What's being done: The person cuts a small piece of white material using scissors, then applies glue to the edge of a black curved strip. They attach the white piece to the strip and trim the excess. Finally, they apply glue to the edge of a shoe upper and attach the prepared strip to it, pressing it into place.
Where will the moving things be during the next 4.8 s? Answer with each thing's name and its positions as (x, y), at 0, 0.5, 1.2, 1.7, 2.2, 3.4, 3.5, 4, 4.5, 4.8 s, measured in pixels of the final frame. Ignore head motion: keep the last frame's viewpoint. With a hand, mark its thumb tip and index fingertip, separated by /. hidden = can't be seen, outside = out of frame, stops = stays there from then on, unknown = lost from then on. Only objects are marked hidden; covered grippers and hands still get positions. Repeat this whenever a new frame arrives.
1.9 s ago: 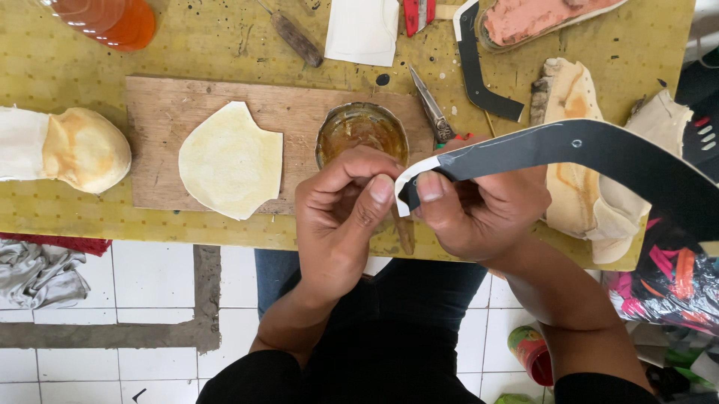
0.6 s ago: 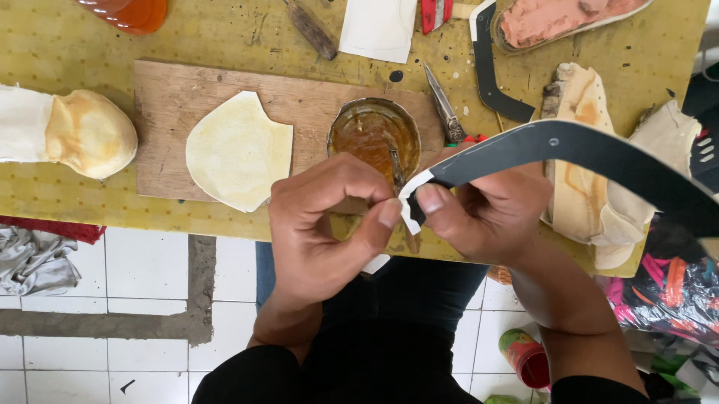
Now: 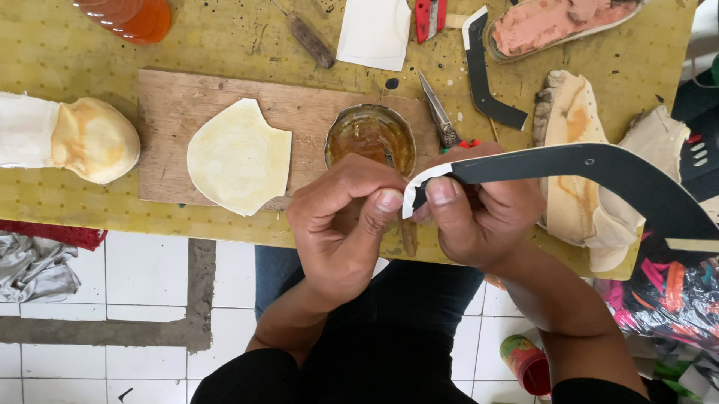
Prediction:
curved black and white strip: (579, 160) (574, 177) (572, 168) (572, 184) (559, 170) (547, 153) (550, 153) (564, 157) (548, 150) (435, 89)
left hand: (395, 198)/(408, 208) (391, 200)/(397, 200) (388, 201)/(398, 212) (389, 201)/(397, 219) (383, 208)/(392, 221) (376, 205)/(395, 215) (388, 212)/(394, 209) (404, 208)/(401, 203) (401, 218)/(394, 215) (353, 228)/(340, 223)
right hand: (436, 184)/(423, 187) (431, 196)/(441, 206) (435, 194)/(441, 205) (427, 197)/(414, 197) (423, 204)/(415, 214) (422, 207)/(416, 214) (423, 199)/(408, 192) (432, 193)/(417, 197) (423, 204)/(417, 200) (432, 169)/(446, 162)

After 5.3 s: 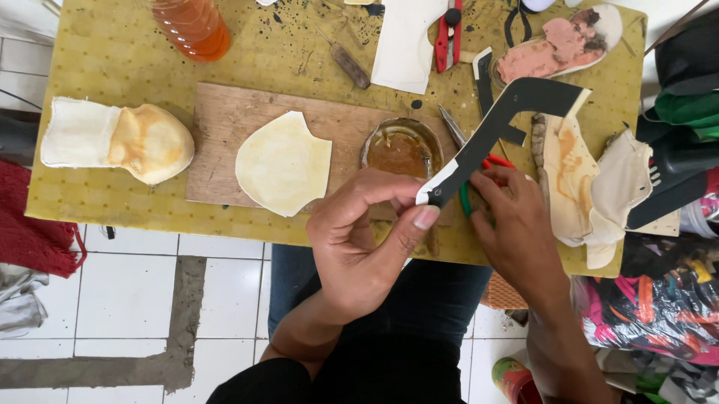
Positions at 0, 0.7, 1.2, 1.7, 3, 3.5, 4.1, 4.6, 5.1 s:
curved black and white strip: (503, 108) (528, 142) (521, 169) (523, 173) (533, 182) (646, 187) (669, 194) (618, 175) (527, 239)
scissors with red and green handles: (469, 155) (554, 264) (533, 261) (532, 260) (564, 267) (636, 256) (642, 271) (627, 240) (611, 250)
left hand: (432, 214)/(423, 199) (469, 234)/(461, 221) (497, 249)/(487, 235) (503, 245)/(492, 232) (505, 246)/(495, 231) (520, 250)/(521, 249) (527, 247)/(523, 259) (532, 255)/(543, 250) (525, 245)/(518, 247)
right hand: (482, 213)/(473, 183) (574, 290)/(566, 234) (492, 276)/(552, 238) (505, 265)/(543, 246) (510, 274)/(556, 247) (545, 239)/(604, 240) (555, 243)/(616, 245) (541, 243)/(592, 227) (528, 255)/(587, 245)

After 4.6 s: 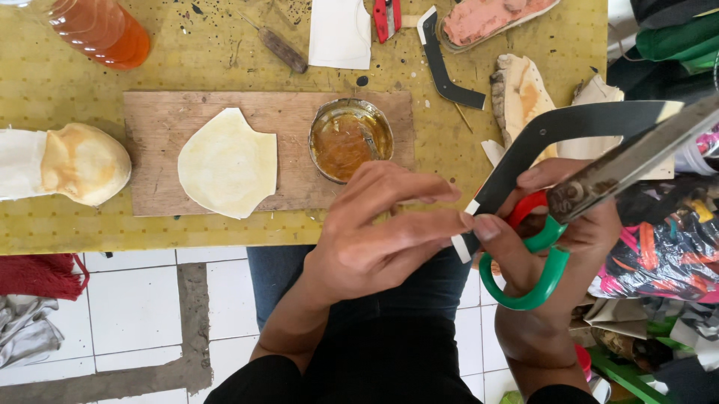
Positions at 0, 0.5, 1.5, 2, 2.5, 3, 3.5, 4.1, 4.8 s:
curved black and white strip: (539, 132) (460, 214) (486, 202) (482, 209) (481, 212) (437, 257) (467, 230) hidden hidden
scissors with red and green handles: (567, 200) (554, 212) (462, 257) (460, 262) (462, 264) (474, 254) (452, 281) stops
left hand: (457, 231)/(464, 226) (451, 222)/(448, 224) (422, 247)/(378, 220) (417, 251)/(363, 228) (411, 250)/(354, 229) (413, 263)/(364, 236) (415, 271)/(355, 238) (406, 276)/(351, 239) (401, 267)/(344, 234)
right hand: (476, 216)/(526, 191) (469, 229)/(525, 211) (416, 308)/(461, 231) (421, 315)/(454, 237) (416, 308)/(454, 242) (439, 319)/(457, 236) (401, 328)/(445, 257) (405, 330)/(441, 255) (406, 319)/(448, 259)

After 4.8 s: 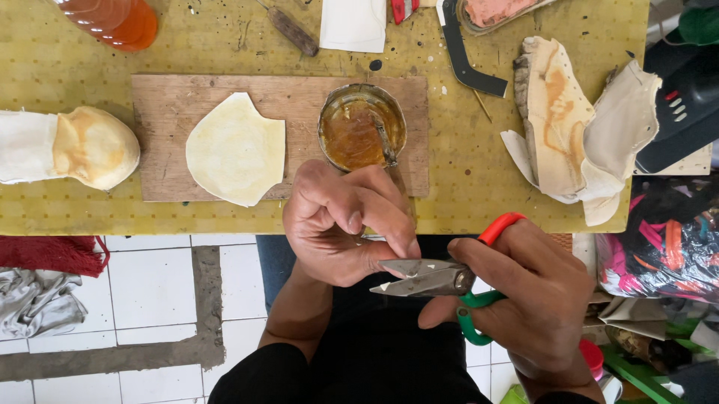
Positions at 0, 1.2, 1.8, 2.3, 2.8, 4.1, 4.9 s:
curved black and white strip: hidden (434, 193) (420, 175) (404, 171) (417, 143) (443, 143) (429, 148)
scissors with red and green handles: (460, 278) (536, 226) (569, 242) (579, 233) (589, 183) (547, 82) (528, 84)
left hand: (406, 267)/(346, 230) (440, 216)/(393, 126) (441, 217)/(428, 206) (428, 198)/(419, 160) (424, 182)/(365, 117) (432, 144)/(400, 100) (421, 141)/(411, 133)
right hand: (411, 318)/(457, 257) (453, 257)/(496, 234) (470, 250)/(532, 234) (482, 242)/(530, 227) (503, 199)/(555, 181) (450, 135)/(503, 102) (438, 138)/(482, 106)

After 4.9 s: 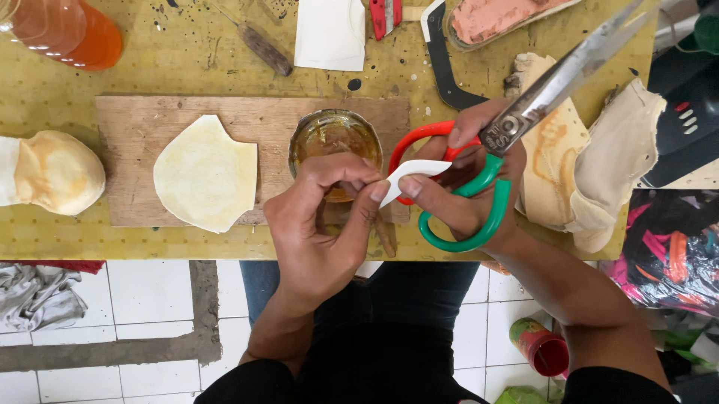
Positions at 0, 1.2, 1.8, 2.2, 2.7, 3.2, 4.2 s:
curved black and white strip: (413, 171) (444, 85) (441, 57) stops
scissors with red and green handles: (502, 131) outside (399, 132) (383, 148) (387, 145) (387, 139) (387, 168)
squarish cream panel with glued edge: hidden hidden hidden hidden outside outside (290, 174)
left hand: (384, 190)/(372, 183) (471, 41)/(462, 50) (167, 221)/(154, 206) (94, 202)/(112, 197) (127, 170)/(130, 165) outside (173, 244)/(162, 224)
right hand: (407, 183)/(453, 151) outside/(698, 54) (396, 161)/(413, 124) (408, 178)/(396, 136) (403, 188)/(395, 129) (403, 191)/(397, 128) (401, 185)/(381, 126)

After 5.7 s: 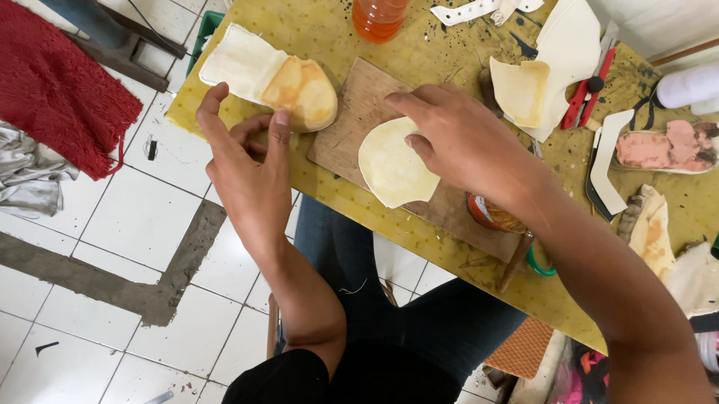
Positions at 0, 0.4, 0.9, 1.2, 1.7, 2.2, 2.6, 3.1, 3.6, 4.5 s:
rounded white toe piece: (399, 163) (400, 165) (558, 308) (442, 352) (447, 330) (465, 300) (452, 294) (462, 299) (438, 278) (431, 269)
glue-coated shoe upper with white tongue: (270, 79) (273, 81) (309, 172) (413, 253) (422, 288) (413, 284) (394, 285) (334, 270) (355, 275) (374, 293)
left hand: (282, 119)/(232, 97) (298, 118)/(247, 89) (345, 232)/(276, 182) (442, 341)/(381, 293) (454, 357)/(397, 254) (392, 317)/(416, 264) (401, 305)/(434, 289) (363, 299)/(350, 251) (402, 297)/(397, 258) (423, 308)/(420, 287)
right hand: (415, 143)/(390, 107) (416, 138)/(405, 136) (619, 353)/(613, 334) (487, 356)/(461, 330) (477, 363)/(465, 328) (488, 359)/(468, 314) (471, 333)/(461, 315) (491, 329)/(489, 328) (433, 319)/(435, 305) (424, 311)/(425, 293)

